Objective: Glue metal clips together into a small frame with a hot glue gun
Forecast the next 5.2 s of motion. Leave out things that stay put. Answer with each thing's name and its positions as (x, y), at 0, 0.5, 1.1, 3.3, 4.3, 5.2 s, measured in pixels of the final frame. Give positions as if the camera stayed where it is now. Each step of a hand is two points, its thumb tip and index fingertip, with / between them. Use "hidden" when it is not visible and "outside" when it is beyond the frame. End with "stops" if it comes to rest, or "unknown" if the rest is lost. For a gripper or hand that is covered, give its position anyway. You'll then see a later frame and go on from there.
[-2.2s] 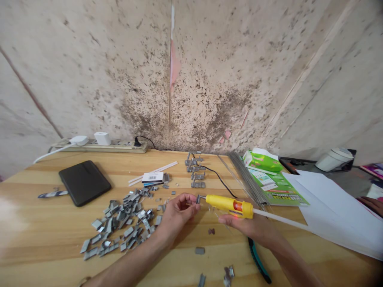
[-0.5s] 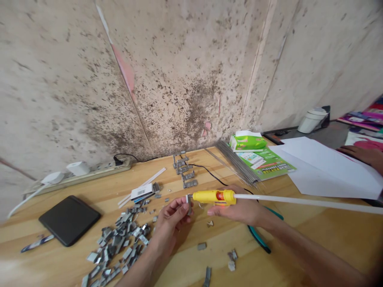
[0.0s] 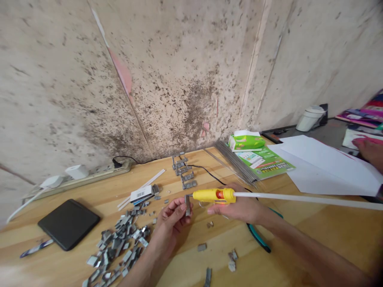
right hand: (208, 211)/(218, 211) (208, 211)/(214, 210) (209, 211)/(206, 206) unknown

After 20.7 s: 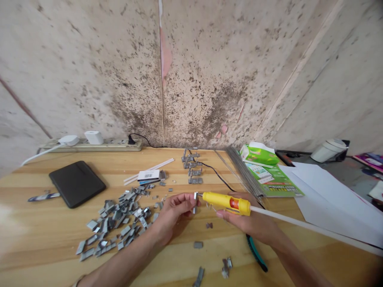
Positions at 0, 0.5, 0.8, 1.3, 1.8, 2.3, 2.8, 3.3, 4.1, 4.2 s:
yellow hot glue gun: (227, 203) (229, 201) (230, 201) (231, 200) (235, 199) (238, 201) (237, 201) stops
small frame piece of joined metal clips: (195, 201) (195, 203) (194, 203) (190, 206) (195, 207) (198, 209) (196, 200) stops
left hand: (198, 200)/(198, 202) (195, 200)/(198, 204) (193, 201)/(197, 202) (188, 204)/(195, 207) (193, 204)/(198, 204) (199, 206)/(202, 207) stops
right hand: (221, 212)/(228, 215) (222, 210)/(227, 213) (221, 211)/(222, 209) (221, 215)/(217, 211) (224, 214)/(223, 213) (227, 214)/(227, 216) (225, 214)/(227, 214) (224, 214)/(227, 215) (224, 213)/(230, 215) (224, 213)/(231, 215)

